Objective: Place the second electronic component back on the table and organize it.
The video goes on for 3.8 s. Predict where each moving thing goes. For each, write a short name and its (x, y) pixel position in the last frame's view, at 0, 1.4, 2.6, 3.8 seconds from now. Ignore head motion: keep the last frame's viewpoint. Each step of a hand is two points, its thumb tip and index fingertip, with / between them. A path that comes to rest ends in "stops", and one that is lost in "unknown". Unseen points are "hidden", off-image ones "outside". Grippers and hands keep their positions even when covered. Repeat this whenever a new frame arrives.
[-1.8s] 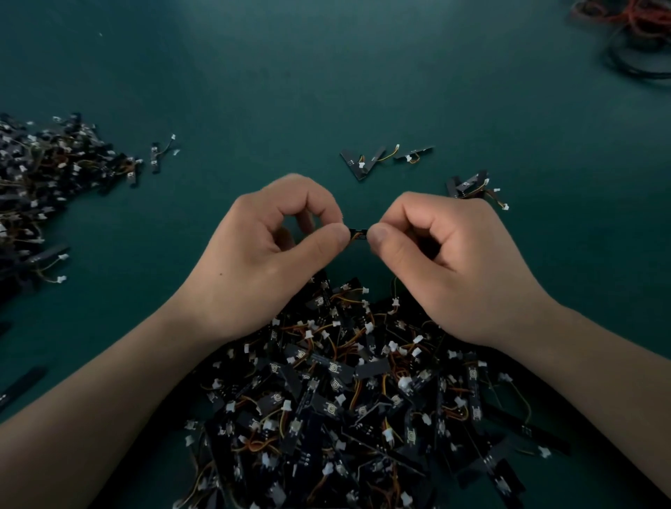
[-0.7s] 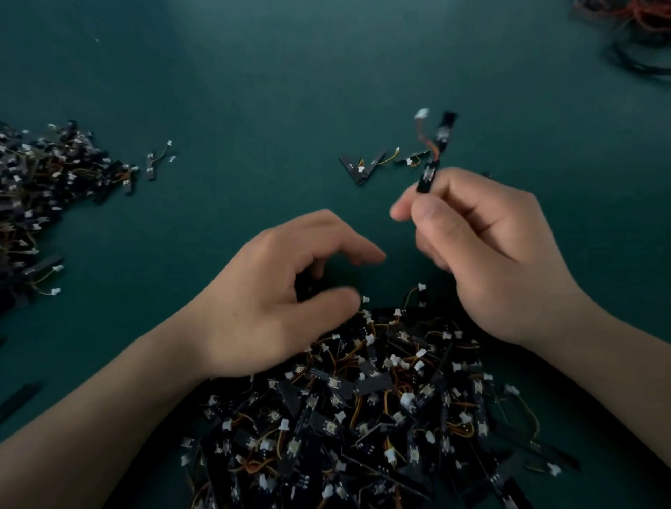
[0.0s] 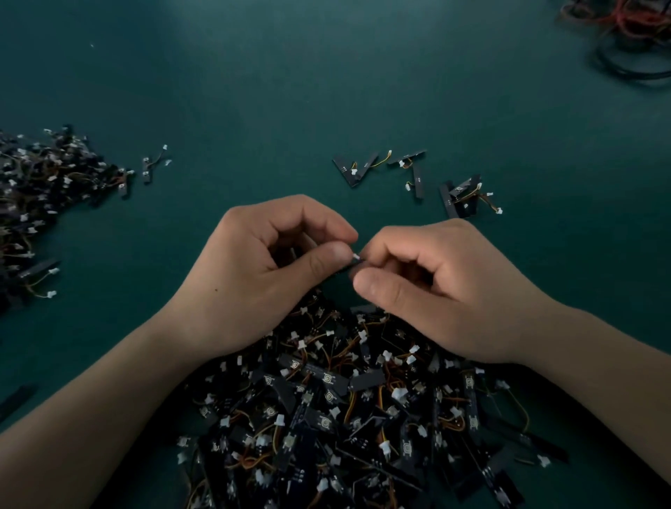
black circuit strip with wire: (356, 261) (364, 250) (360, 259) (358, 267)
left hand: (349, 247)/(351, 239) (345, 249)/(345, 276) (349, 261)/(328, 281) (346, 266)/(331, 286)
right hand: (353, 272)/(367, 294) (375, 242)/(391, 279) (372, 254)/(389, 281) (368, 265)/(392, 291)

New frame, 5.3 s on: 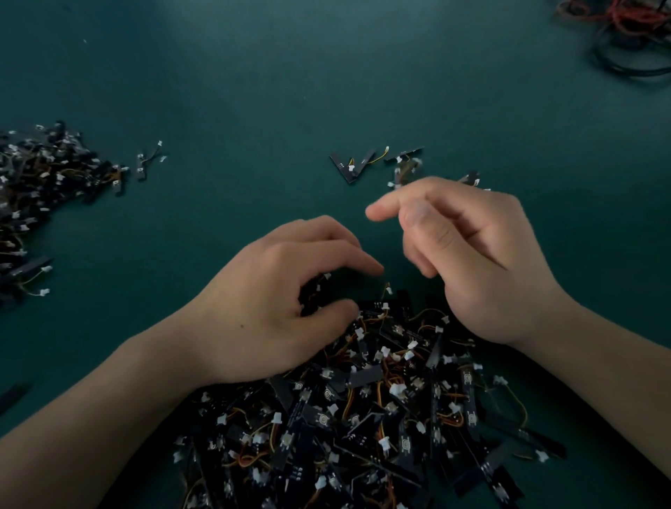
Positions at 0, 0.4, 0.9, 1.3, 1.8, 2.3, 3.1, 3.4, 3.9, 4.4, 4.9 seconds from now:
black circuit strip with wire: hidden (373, 288) (355, 259) (351, 243) (350, 236) (359, 251) (361, 261) (397, 168) (383, 219) stops
black circuit strip with wire: hidden hidden hidden hidden hidden hidden hidden hidden (355, 268) (366, 271) (380, 253)
left hand: (351, 303)/(380, 277) (356, 279)/(359, 289) (346, 253)/(347, 245) (358, 262)/(363, 260) (321, 213)/(346, 272) (343, 245)/(338, 276) (342, 256)/(334, 282) (342, 253)/(358, 233) (363, 278)/(357, 277) (344, 275)/(337, 277) (342, 299)/(373, 275)
right hand: (410, 193)/(370, 209) (401, 204)/(373, 247) (366, 255)/(378, 293) (375, 241)/(388, 262) (375, 237)/(370, 246) (371, 246)/(384, 272) (370, 260)/(413, 292) (404, 209)/(397, 251) (381, 226)/(389, 272) (375, 240)/(396, 272) (396, 216)/(416, 254)

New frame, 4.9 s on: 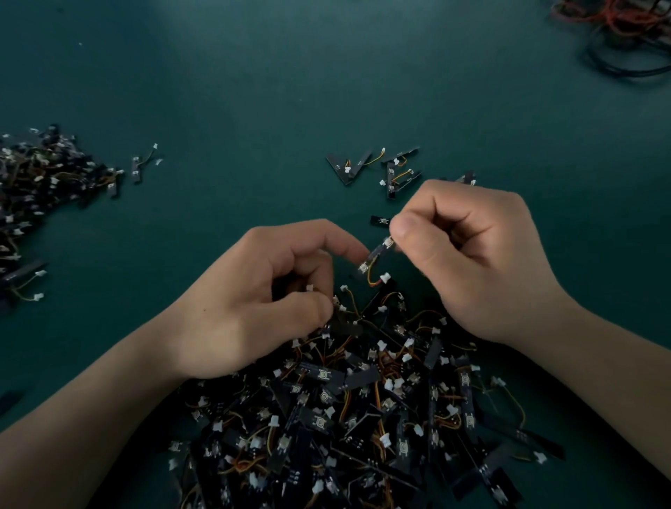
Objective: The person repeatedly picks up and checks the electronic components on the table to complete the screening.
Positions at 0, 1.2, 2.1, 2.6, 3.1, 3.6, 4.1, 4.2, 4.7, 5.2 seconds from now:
black circuit strip with wire: (376, 255) (353, 268) (372, 268) (383, 209) stops
black circuit strip with wire: hidden hidden hidden (352, 256) (342, 251) (351, 247) (357, 257) (357, 259) (395, 142) (371, 194)
left hand: (339, 302)/(370, 277) (341, 261)/(327, 292) (347, 257)/(350, 286) (350, 258)/(353, 248) (317, 220)/(343, 279) (336, 240)/(325, 269) (344, 255)/(323, 275) (344, 254)/(323, 275) (341, 287)/(367, 256) (349, 274)/(343, 285)
right hand: (392, 218)/(413, 255) (365, 260)/(398, 290) (389, 259)/(439, 293) (356, 258)/(356, 276) (368, 231)/(374, 254) (365, 239)/(378, 263) (369, 255)/(399, 285) (367, 252)/(399, 288) (418, 191)/(379, 197) (371, 238)/(394, 288)

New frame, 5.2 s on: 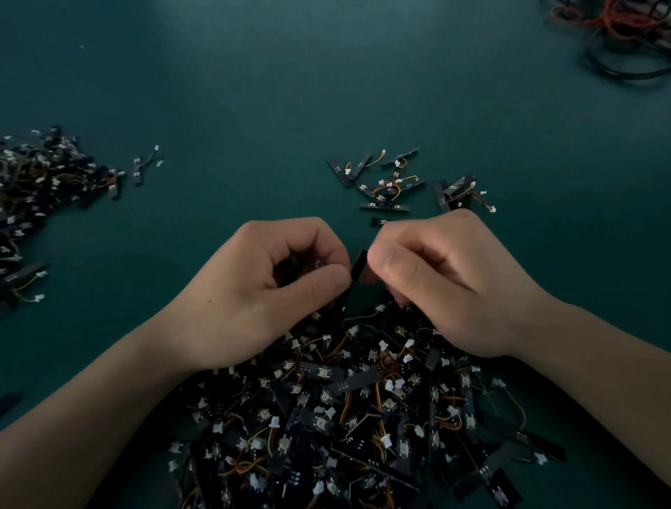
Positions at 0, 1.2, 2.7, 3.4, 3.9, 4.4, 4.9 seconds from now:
black circuit strip with wire: (358, 267) (361, 253) (397, 176) stops
black circuit strip with wire: hidden hidden hidden (329, 282) (340, 292) (343, 266) (348, 242)
left hand: (349, 275)/(343, 286) (348, 258)/(341, 279) (351, 321)/(379, 301) (363, 290)/(356, 300) (347, 245)/(330, 237) (342, 233)/(322, 206) (350, 252)/(345, 259)
right hand: (371, 239)/(394, 289) (380, 242)/(383, 264) (398, 204)/(387, 260) (390, 220)/(385, 264) (343, 296)/(359, 294) (362, 251)/(373, 275) (370, 234)/(380, 260)

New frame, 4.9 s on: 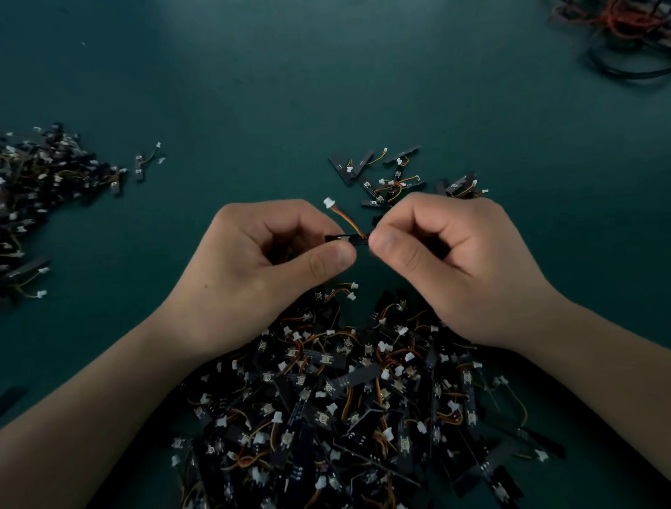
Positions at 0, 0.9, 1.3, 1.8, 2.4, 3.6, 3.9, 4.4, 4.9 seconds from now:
black circuit strip with wire: (350, 239) (355, 251) (356, 255) (359, 257) hidden (427, 191) stops
black circuit strip with wire: hidden hidden hidden hidden hidden (352, 271) (359, 256) stops
black circuit strip with wire: hidden hidden hidden hidden hidden hidden (342, 280) (308, 247) (306, 249)
left hand: (352, 249)/(347, 256) (341, 249)/(325, 267) (344, 255)/(330, 270) (340, 248)/(343, 258) (351, 291)/(358, 294) (343, 284)/(318, 302) (341, 252)/(326, 295) (342, 247)/(339, 261) (339, 250)/(342, 261)
right hand: (372, 231)/(381, 257) (369, 247)/(383, 269) (369, 253)/(388, 276) (371, 255)/(416, 292) (391, 216)/(371, 244) (369, 234)/(374, 259) (379, 227)/(379, 252) (369, 233)/(383, 262) (376, 232)/(383, 261)

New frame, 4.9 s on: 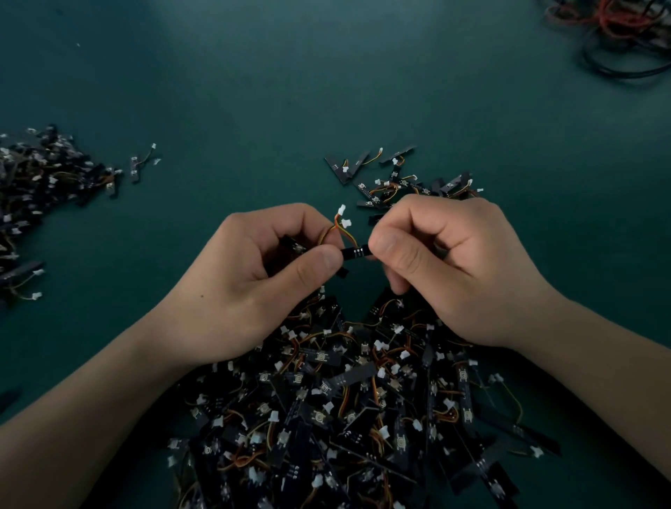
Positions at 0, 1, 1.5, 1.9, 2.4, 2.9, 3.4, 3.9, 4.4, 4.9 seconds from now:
black circuit strip with wire: (355, 252) (352, 254) (357, 259) (353, 260) (403, 173) (384, 188) (384, 188) (384, 188) (384, 188) hidden
black circuit strip with wire: (302, 249) (296, 246) (304, 258) (298, 256) (308, 232) (336, 240) (351, 253) (352, 260) (351, 270) (364, 217)
left hand: (335, 249)/(338, 261) (338, 251)/(328, 270) (346, 259)/(333, 278) (340, 258)/(330, 275) (318, 215)/(341, 239) (342, 242)/(352, 224) (336, 255)/(323, 285) (336, 261)/(320, 288) (337, 268)/(317, 294) (309, 254)/(347, 228)
right hand: (371, 231)/(379, 260) (364, 247)/(369, 263) (373, 250)/(379, 269) (365, 249)/(377, 268) (424, 196)/(434, 246) (365, 238)/(379, 268) (366, 248)/(392, 278) (364, 255)/(398, 284) (362, 262)/(401, 290) (388, 226)/(411, 268)

